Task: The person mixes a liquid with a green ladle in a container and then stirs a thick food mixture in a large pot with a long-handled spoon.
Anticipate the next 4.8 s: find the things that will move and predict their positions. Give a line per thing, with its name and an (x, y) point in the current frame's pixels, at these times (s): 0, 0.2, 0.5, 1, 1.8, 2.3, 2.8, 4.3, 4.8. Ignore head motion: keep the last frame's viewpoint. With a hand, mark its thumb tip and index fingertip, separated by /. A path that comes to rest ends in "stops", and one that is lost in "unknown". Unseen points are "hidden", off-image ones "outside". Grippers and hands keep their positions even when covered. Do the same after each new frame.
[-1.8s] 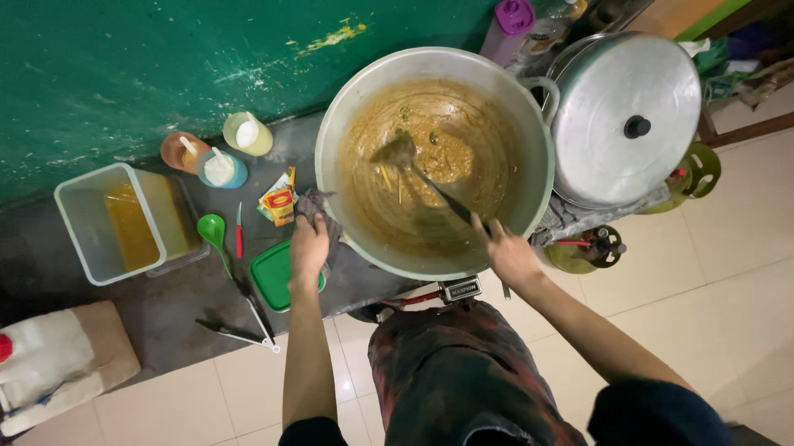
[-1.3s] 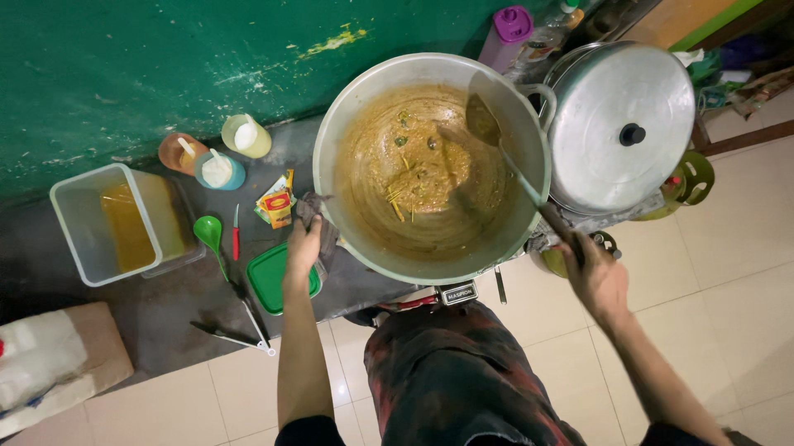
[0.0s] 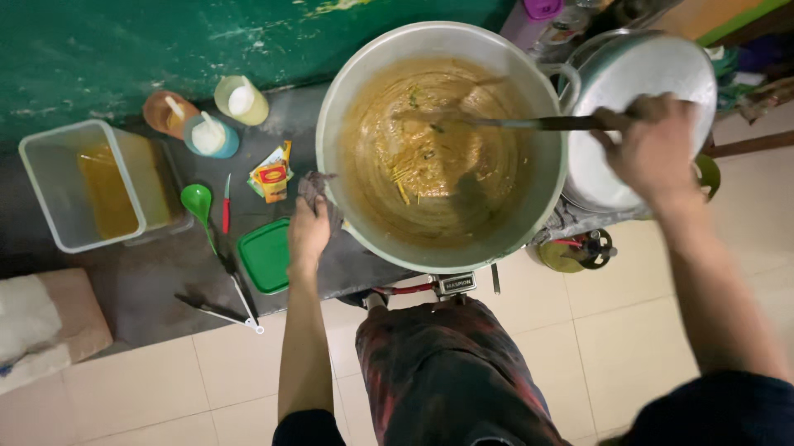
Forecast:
long-handled metal spoon with dark handle: (511, 123) (561, 84) (460, 84) (472, 132) (411, 177) (540, 227) (587, 227) (544, 176) (548, 102)
right hand: (590, 129)/(595, 110) (630, 90)/(641, 82) (523, 60)/(529, 51) (549, 129)/(558, 115) (429, 229)/(426, 237) (592, 278)/(591, 266) (644, 245)/(649, 241) (589, 185)/(608, 192) (606, 99)/(613, 95)

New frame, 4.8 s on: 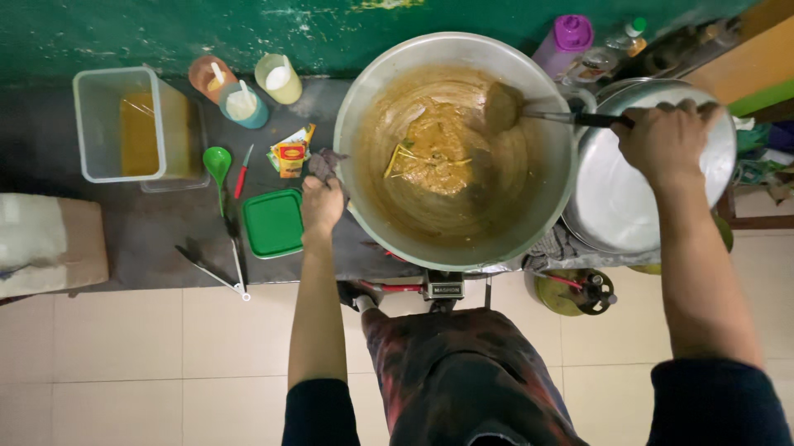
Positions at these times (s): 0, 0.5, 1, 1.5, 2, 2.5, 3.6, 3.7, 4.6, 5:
long-handled metal spoon with dark handle: (558, 118) (455, 124) (569, 226) (432, 176) (518, 194) (533, 228) (470, 90) (461, 94) (531, 253) (556, 247)
right hand: (613, 122)/(621, 120) (518, 94)/(497, 79) (614, 241)/(615, 236) (466, 226)/(458, 239) (530, 261)/(543, 255) (539, 306)/(558, 302) (522, 70)/(528, 63) (519, 66)/(514, 62) (538, 326)/(550, 328) (580, 320)/(587, 322)

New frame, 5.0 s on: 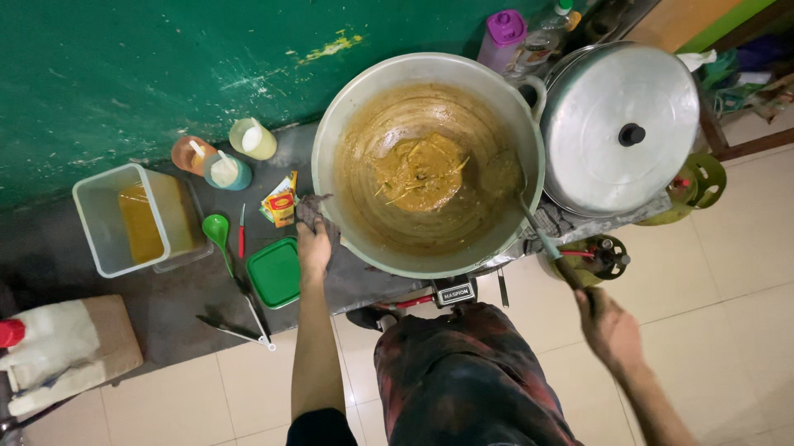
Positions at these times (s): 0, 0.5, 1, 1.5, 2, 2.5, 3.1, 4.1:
long-handled metal spoon with dark handle: (538, 232) (455, 253) (431, 178) (437, 192) (526, 217) (520, 230) (504, 222) (392, 349)
gray cloth: (310, 209) (309, 211) (311, 211) (309, 211) (310, 211) (313, 221) (312, 225) (325, 333)
left hand: (316, 217)/(312, 225) (316, 218)/(312, 224) (317, 218)/(313, 225) (317, 218)/(312, 229) (316, 221)/(313, 231) (315, 224)/(311, 226) (311, 226)/(307, 229) (327, 333)/(319, 321)
right hand: (577, 294)/(586, 295) (495, 292)/(499, 282) (461, 222)/(452, 230) (462, 232)/(472, 222) (577, 283)/(582, 260) (571, 298)/(572, 290) (571, 286)/(564, 282) (447, 410)/(450, 413)

